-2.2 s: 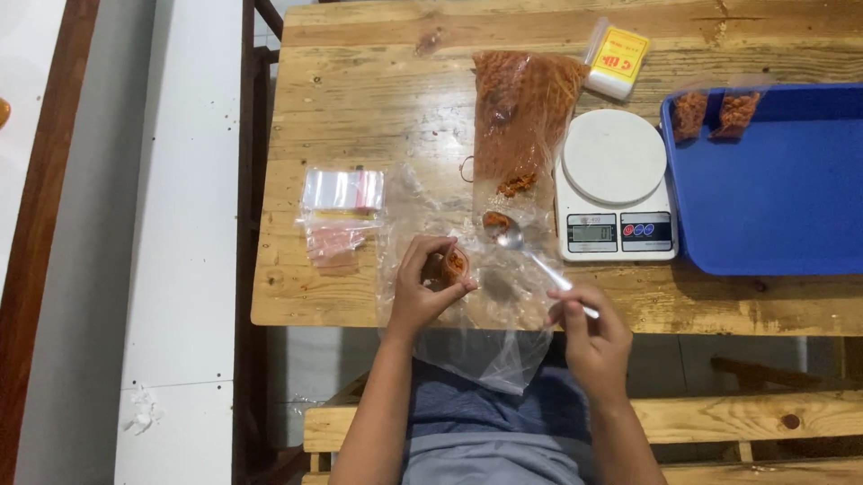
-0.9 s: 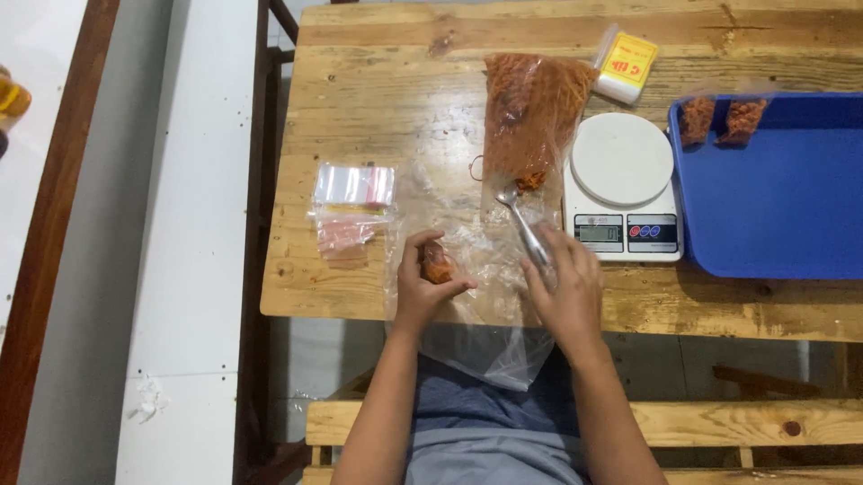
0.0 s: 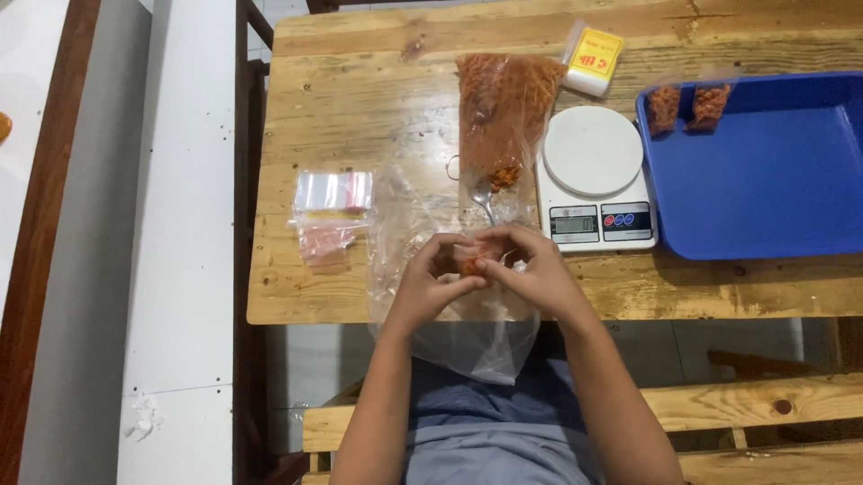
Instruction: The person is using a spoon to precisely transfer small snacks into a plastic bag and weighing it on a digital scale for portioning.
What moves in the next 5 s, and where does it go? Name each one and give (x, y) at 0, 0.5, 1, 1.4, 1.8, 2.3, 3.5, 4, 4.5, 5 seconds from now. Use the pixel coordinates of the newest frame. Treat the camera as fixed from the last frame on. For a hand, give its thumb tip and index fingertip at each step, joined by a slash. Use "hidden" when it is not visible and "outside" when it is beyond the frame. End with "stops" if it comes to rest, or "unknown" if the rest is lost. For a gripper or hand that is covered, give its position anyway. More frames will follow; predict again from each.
small zip bag of orange snacks: (471, 260) (511, 263) (604, 173) (602, 159) (602, 159) (602, 159) (468, 263) (440, 249) stops
left hand: (486, 287)/(471, 242) (507, 274)/(510, 251) (558, 208)/(565, 189) (524, 246)/(525, 239) (521, 254)/(522, 244) (522, 252)/(525, 244) (497, 269)/(479, 228) (479, 264)/(445, 217) (479, 269)/(457, 222) (479, 268)/(456, 224)
right hand: (477, 264)/(475, 233) (514, 266)/(508, 244) (619, 179)/(620, 171) (541, 254)/(553, 225) (521, 277)/(522, 257) (522, 274)/(523, 262) (494, 279)/(497, 252) (498, 255)/(513, 251) (488, 250)/(503, 245) (504, 247)/(505, 229)

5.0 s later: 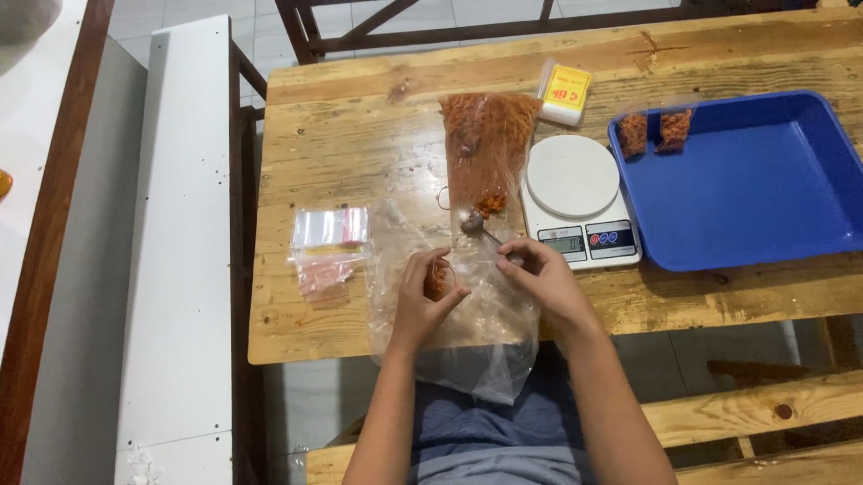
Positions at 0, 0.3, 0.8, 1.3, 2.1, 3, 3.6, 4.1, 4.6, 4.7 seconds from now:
metal spoon: (494, 238) (509, 245) (501, 237) (497, 231) (529, 275) (514, 241) (515, 252) (496, 286) (491, 248) (486, 252)
left hand: (474, 291)/(450, 250) (474, 292)/(449, 251) (474, 293)/(449, 251) (476, 292)/(449, 248) (473, 290)/(450, 249) (473, 291)/(450, 250) (473, 291)/(450, 250) (472, 293)/(448, 249) (472, 297)/(440, 244) (472, 301)/(436, 238)
right hand: (497, 270)/(497, 253) (523, 259)/(522, 255) (504, 257)/(511, 249) (504, 244)/(499, 240) (565, 288)/(556, 288) (526, 257)/(523, 254) (547, 270)/(541, 266) (523, 309)/(514, 311) (498, 298)/(504, 260) (496, 300)/(505, 257)

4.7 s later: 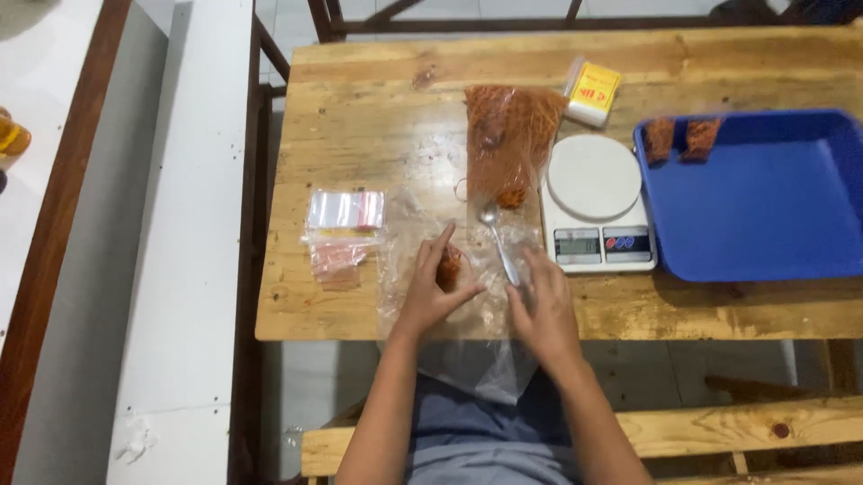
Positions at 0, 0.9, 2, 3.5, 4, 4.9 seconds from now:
small zip bag of orange snacks: (450, 267) (520, 291) (612, 183) (607, 190) (535, 267) (501, 280)
left hand: (485, 291)/(454, 225) (530, 317)/(525, 264) (528, 258)/(531, 249) (482, 243)/(493, 248) (511, 267)/(508, 245) (482, 262)/(480, 264)
right hand: (509, 292)/(522, 250) (518, 299)/(519, 267) (526, 269)/(527, 259) (586, 232)/(596, 212) (544, 265)/(543, 259) (509, 270)/(507, 268)

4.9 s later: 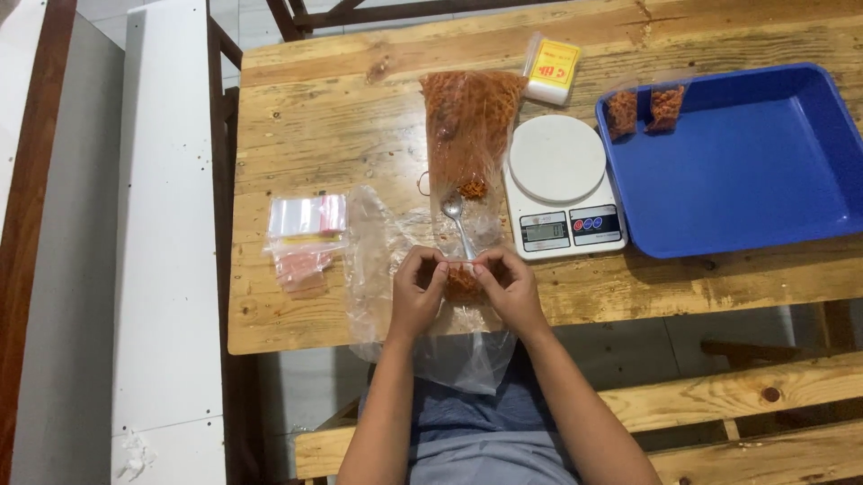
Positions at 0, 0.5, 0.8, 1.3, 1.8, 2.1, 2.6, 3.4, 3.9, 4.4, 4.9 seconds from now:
small zip bag of orange snacks: (461, 280) (463, 282) (462, 285) (464, 286) (464, 286) (463, 287) (465, 285) (465, 276) (462, 275) (474, 269) (552, 250)
left hand: (445, 261)/(444, 264) (454, 263)/(452, 266) (452, 266)/(450, 270) (462, 274)/(458, 273) (462, 274)/(460, 274) (462, 275)/(460, 275) (456, 270)/(455, 272) (453, 266)/(453, 266) (462, 276)/(453, 263) (474, 278)/(460, 263) (538, 237)/(537, 233)
right hand: (474, 267)/(473, 264) (473, 268)/(473, 266) (467, 272)/(469, 267) (470, 275)/(471, 271) (464, 280)/(466, 275) (464, 279)/(466, 275) (471, 273)/(472, 270) (478, 268)/(474, 267) (464, 285)/(463, 267) (464, 279)/(472, 252) (531, 276)/(534, 231)

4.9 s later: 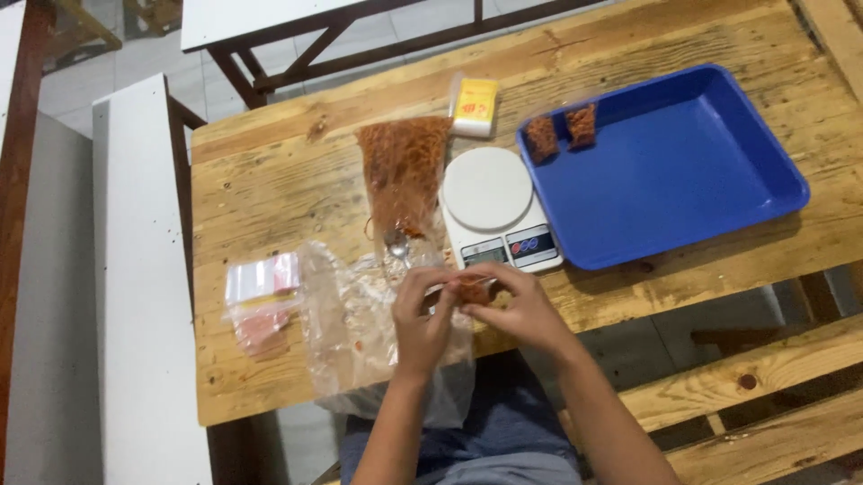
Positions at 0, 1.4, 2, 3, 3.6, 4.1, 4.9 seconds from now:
small zip bag of orange snacks: (469, 290) (591, 113) (597, 106) stops
left hand: (456, 280)/(456, 275) (582, 166)/(587, 147) (586, 166)/(588, 142) (403, 307)/(403, 298) (393, 306)/(394, 298) (387, 294)/(387, 277) (390, 289)/(393, 280)
right hand: (461, 315)/(454, 272) (590, 130)/(608, 99) (606, 119)/(628, 88) (438, 299)/(445, 292) (431, 303)/(435, 291) stops

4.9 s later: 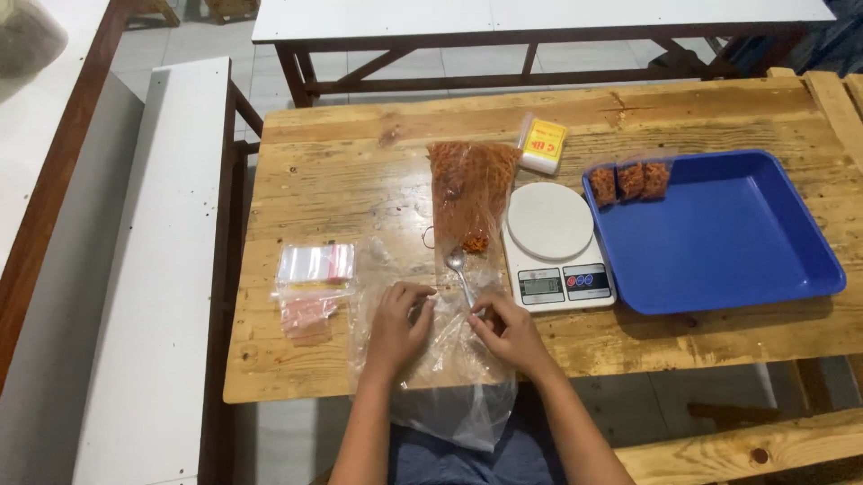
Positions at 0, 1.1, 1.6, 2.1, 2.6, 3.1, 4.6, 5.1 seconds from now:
empty clear zip bag: hidden (303, 309) (311, 309) (447, 319) (461, 317) (457, 327) (476, 338) (452, 313)
left hand: (435, 306)/(438, 298) (297, 328)/(294, 309) (287, 310)/(297, 289) (434, 315)/(440, 306) (457, 327)/(455, 306) (458, 331)/(452, 321) (473, 349)/(441, 286) (465, 329)/(459, 286)
right hand: (466, 322)/(471, 314) (471, 318)/(468, 312) (473, 318)/(469, 311) (467, 323)/(474, 319) (463, 334)/(462, 304) (464, 333)/(462, 320) (484, 322)/(488, 322) (453, 317)/(458, 320)

